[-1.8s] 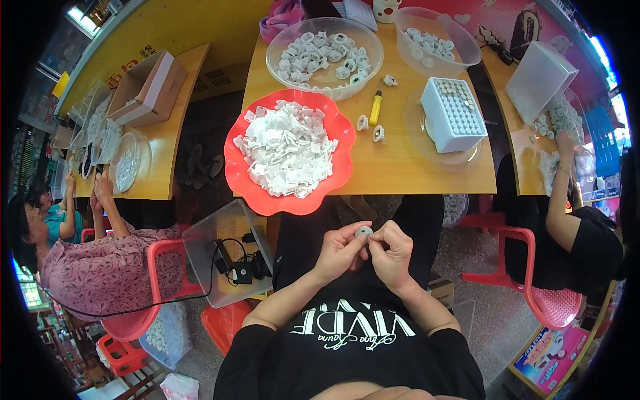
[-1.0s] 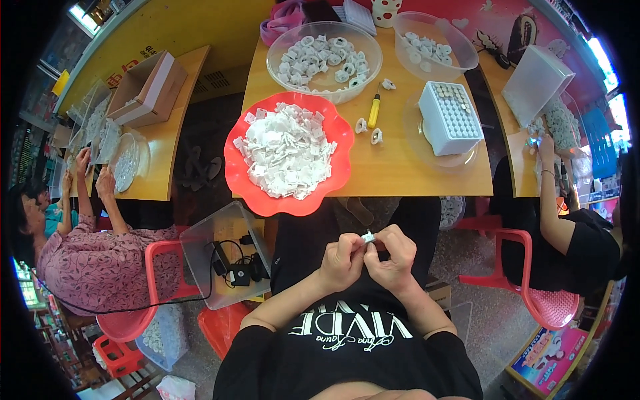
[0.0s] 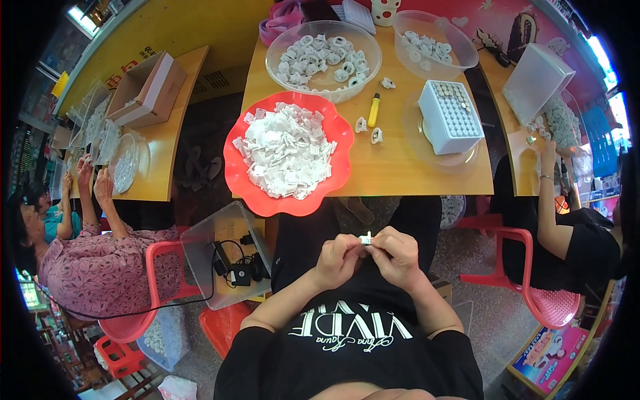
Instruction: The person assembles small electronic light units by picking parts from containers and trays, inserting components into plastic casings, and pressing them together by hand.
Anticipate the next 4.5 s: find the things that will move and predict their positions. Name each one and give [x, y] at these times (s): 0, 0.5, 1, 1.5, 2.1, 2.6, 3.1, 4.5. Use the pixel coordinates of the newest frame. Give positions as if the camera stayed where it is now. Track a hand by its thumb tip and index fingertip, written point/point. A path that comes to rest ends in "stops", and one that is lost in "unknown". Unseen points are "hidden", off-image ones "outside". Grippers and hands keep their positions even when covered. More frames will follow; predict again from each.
white round plastic light casing: [376, 135] [376, 135] [376, 135] [376, 135] [376, 135] [376, 135] [376, 135] [384, 215]
white round plastic light casing: hidden hidden hidden hidden hidden [381, 177] [370, 161] [365, 164]
left hand: [361, 247]/[359, 243] [365, 249]/[362, 244] [349, 266]/[356, 253] [355, 241]/[364, 220] [367, 236]/[368, 212] [361, 237]/[364, 222] [357, 240]/[362, 229] [367, 217]/[380, 195]
right hand: [373, 246]/[376, 245] [374, 247]/[378, 247] [455, 103]/[455, 101] [365, 86]/[365, 80] [342, 71]/[335, 61] [394, 171]/[387, 169] [371, 165]/[373, 161] [388, 225]/[396, 198]

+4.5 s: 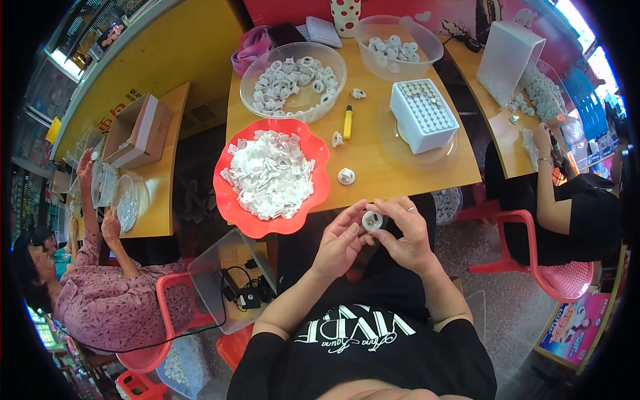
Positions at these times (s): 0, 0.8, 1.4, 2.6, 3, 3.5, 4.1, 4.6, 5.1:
white round plastic light casing: [372, 221] [366, 230] [367, 234] [358, 243] [357, 237] [359, 233] [363, 232] [364, 238] [361, 242]
left hand: [355, 226]/[365, 203] [355, 234]/[362, 218] [362, 243]/[364, 228] [360, 243]/[363, 236] [357, 239]/[360, 227] [356, 240]/[360, 219] [360, 240]/[364, 220] [366, 249]/[364, 229] [363, 252]/[364, 235]
right hand: [377, 230]/[377, 203] [373, 237]/[379, 232] [372, 241]/[373, 232] [368, 243]/[369, 238] [409, 189]/[410, 187] [438, 104]/[441, 101] [377, 228]/[382, 225] [369, 239]/[375, 236] [365, 246]/[367, 241]

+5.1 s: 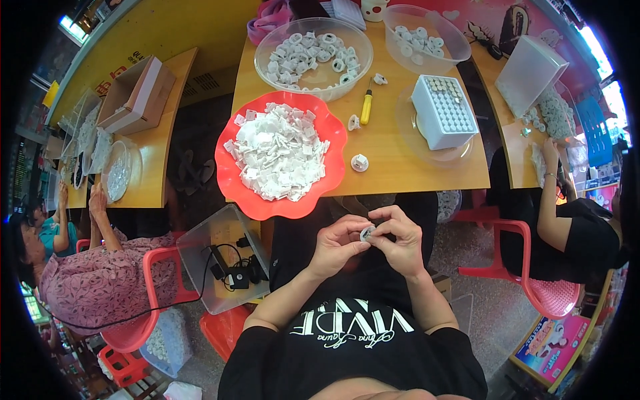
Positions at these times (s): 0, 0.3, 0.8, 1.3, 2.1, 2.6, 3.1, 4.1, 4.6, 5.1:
white round plastic light casing: [367, 234] [369, 234] [368, 232] [366, 232] [365, 231] [369, 225] [366, 235] [365, 232] [343, 234] [336, 236]
left hand: [367, 245]/[371, 227] [367, 244]/[371, 226] [365, 241]/[372, 222] [363, 236]/[374, 220] [360, 235]/[368, 216] [362, 234]/[369, 217] [359, 234]/[367, 226] [359, 234]/[365, 217] [331, 232]/[348, 219] [322, 229]/[342, 223]
right hand: [370, 238]/[373, 234] [369, 237]/[376, 232] [376, 238]/[380, 230] [375, 237]/[378, 231] [373, 237]/[381, 228] [376, 233]/[378, 225] [373, 240]/[374, 234] [373, 236]/[375, 231] [360, 186]/[362, 185] [324, 156]/[322, 154]

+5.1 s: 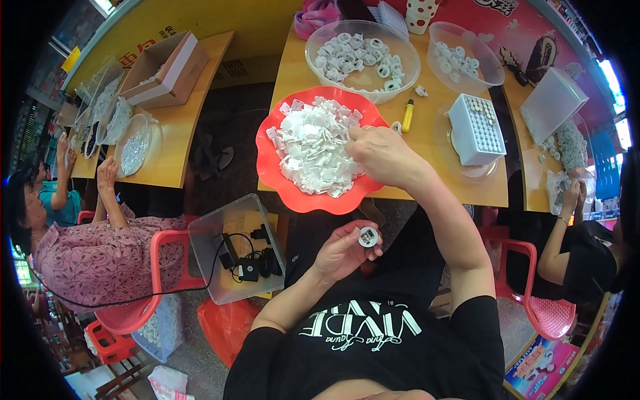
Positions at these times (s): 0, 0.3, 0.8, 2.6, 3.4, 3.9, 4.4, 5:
white round plastic light casing: [368, 237] [371, 236] [383, 235] [389, 234] [395, 235] [395, 235] [404, 233] [389, 237]
small white plastic cover piece: hidden [379, 151] [419, 186] [388, 235] hidden hidden hidden hidden
left hand: [355, 228]/[375, 224] [358, 228]/[379, 224] [372, 227]/[390, 226] [380, 233]/[391, 225] [392, 237]/[397, 225] [393, 239]/[398, 226] outside/[297, 398] outside
right hand: [365, 157]/[363, 155] [386, 154]/[387, 155] [430, 180]/[432, 182] [397, 241]/[403, 228] [401, 239]/[403, 234] [399, 238]/[401, 238] [408, 237]/[409, 231] [394, 241]/[394, 236]

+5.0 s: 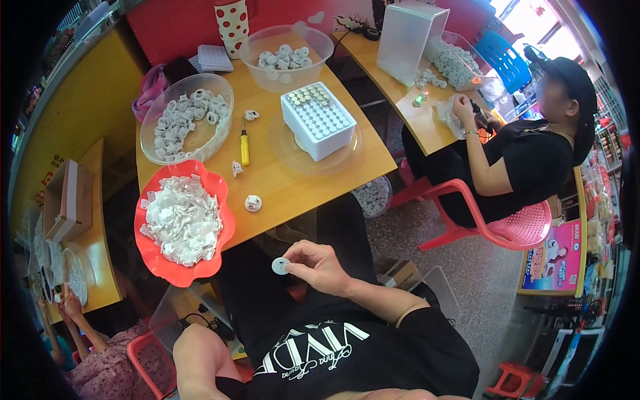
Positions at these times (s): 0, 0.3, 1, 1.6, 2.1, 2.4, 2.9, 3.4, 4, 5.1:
white round plastic light casing: [281, 266] [284, 263] [297, 273] [315, 233] [338, 179] [357, 136] hidden hidden hidden hidden
white round plastic light casing: [253, 203] [253, 203] [253, 203] [253, 203] [253, 203] [253, 203] [253, 203] [253, 203] [268, 217] [291, 251]
left hand: outside outside outside [301, 203]/[296, 206] [300, 207]/[299, 210] [310, 204]/[308, 203] [312, 270]/[311, 266] [299, 270]/[299, 268] [290, 264]/[291, 258] [281, 255]/[292, 245]
right hand: [288, 267]/[285, 263] [289, 265]/[287, 261] [301, 273]/[297, 270] [429, 112]/[431, 112] [429, 104]/[428, 99] [365, 131]/[362, 125] [319, 47]/[316, 45] [274, 137]/[271, 130] [272, 215]/[264, 206] [291, 226]/[284, 221]

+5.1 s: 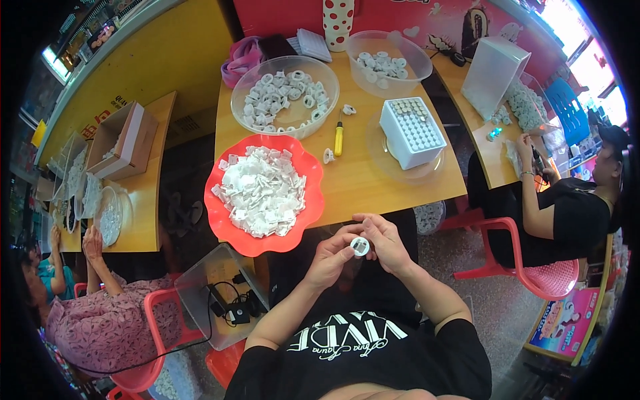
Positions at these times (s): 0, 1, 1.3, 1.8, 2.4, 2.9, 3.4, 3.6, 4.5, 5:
white round plastic light casing: [360, 246] [347, 240] [353, 244] [357, 253] [351, 247] [349, 252] [354, 249] [356, 251] [351, 260] [347, 259]
left hand: [352, 248]/[363, 241] [339, 242]/[352, 228] [344, 244]/[358, 234] [351, 254]/[363, 246] [339, 245]/[353, 236] [339, 249]/[352, 241] [343, 246]/[356, 239] [347, 247]/[361, 241] [354, 263]/[359, 260] [349, 255]/[354, 258]
right hand: [365, 223]/[357, 217] [426, 143]/[428, 140] [365, 251]/[364, 246] [365, 257]/[364, 253] [409, 208]/[407, 201] [424, 118]/[425, 117] [379, 237]/[378, 232] [366, 260]/[363, 249] [360, 261]/[361, 259] [355, 266]/[357, 260]

